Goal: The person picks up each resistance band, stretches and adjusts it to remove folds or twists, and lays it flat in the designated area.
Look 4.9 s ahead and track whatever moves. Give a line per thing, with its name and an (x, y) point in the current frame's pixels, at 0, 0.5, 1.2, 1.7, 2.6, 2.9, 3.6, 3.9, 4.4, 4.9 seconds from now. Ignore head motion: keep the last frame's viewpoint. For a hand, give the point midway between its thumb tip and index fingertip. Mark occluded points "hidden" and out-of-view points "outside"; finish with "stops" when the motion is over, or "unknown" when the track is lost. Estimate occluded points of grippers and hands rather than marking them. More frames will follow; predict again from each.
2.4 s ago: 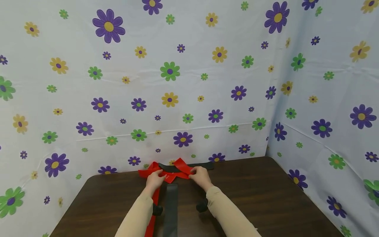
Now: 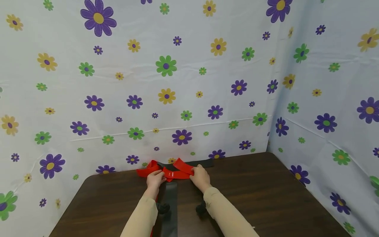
red resistance band: (183, 174) (184, 175) (184, 175) (188, 174) (186, 168) (186, 167) (187, 165) (188, 169) (188, 172) (188, 173)
left hand: (161, 173) (163, 174) (160, 177) (159, 178) (155, 171) (155, 171) (154, 170) (156, 171) (157, 175) (157, 188)
right hand: (190, 176) (196, 172) (207, 170) (213, 167) (214, 156) stops

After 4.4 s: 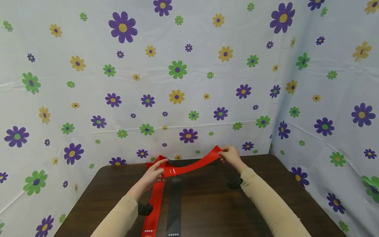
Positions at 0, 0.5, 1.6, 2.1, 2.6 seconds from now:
red resistance band: (193, 167) (193, 167) (197, 178) (199, 185) (198, 191)
left hand: (165, 168) (164, 179) (179, 205) (186, 218) (195, 230)
right hand: (220, 153) (218, 153) (215, 154) (209, 156) (200, 159)

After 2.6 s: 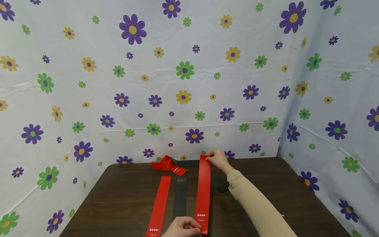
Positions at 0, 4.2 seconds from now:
red resistance band: (204, 192) (200, 204)
left hand: (200, 231) outside
right hand: (206, 160) (201, 178)

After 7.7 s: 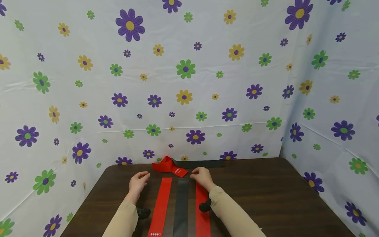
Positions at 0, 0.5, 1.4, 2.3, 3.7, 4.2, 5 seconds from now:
left hand: (146, 175) (149, 175) (151, 169) (156, 173) (148, 167) (142, 166) (135, 163)
right hand: (191, 176) (188, 177) (185, 174) (184, 175) (184, 165) (189, 163) (196, 170)

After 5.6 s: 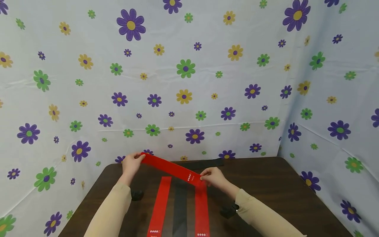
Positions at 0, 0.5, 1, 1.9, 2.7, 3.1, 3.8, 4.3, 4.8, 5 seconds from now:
red resistance band: (172, 169) (181, 171) (190, 179) (202, 183) (210, 190) (213, 192) (217, 197) (219, 201) stops
left hand: (141, 155) (155, 152) (166, 154) (184, 151) (197, 154) (201, 155) (208, 160) (209, 167) (211, 171) (211, 173)
right hand: (200, 179) (211, 190) (219, 202) (224, 220) (229, 235) outside outside outside stops

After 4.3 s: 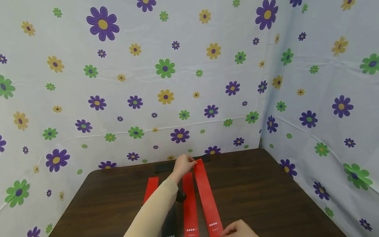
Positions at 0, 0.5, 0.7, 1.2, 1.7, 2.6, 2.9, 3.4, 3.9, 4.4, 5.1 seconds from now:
left hand: (196, 165) (198, 169) (198, 171) (198, 173) (199, 175) (199, 175) (199, 175) (183, 169) (160, 166) (150, 168) (148, 170)
right hand: outside outside outside outside outside outside outside (220, 226) (212, 188) (211, 169) (213, 161)

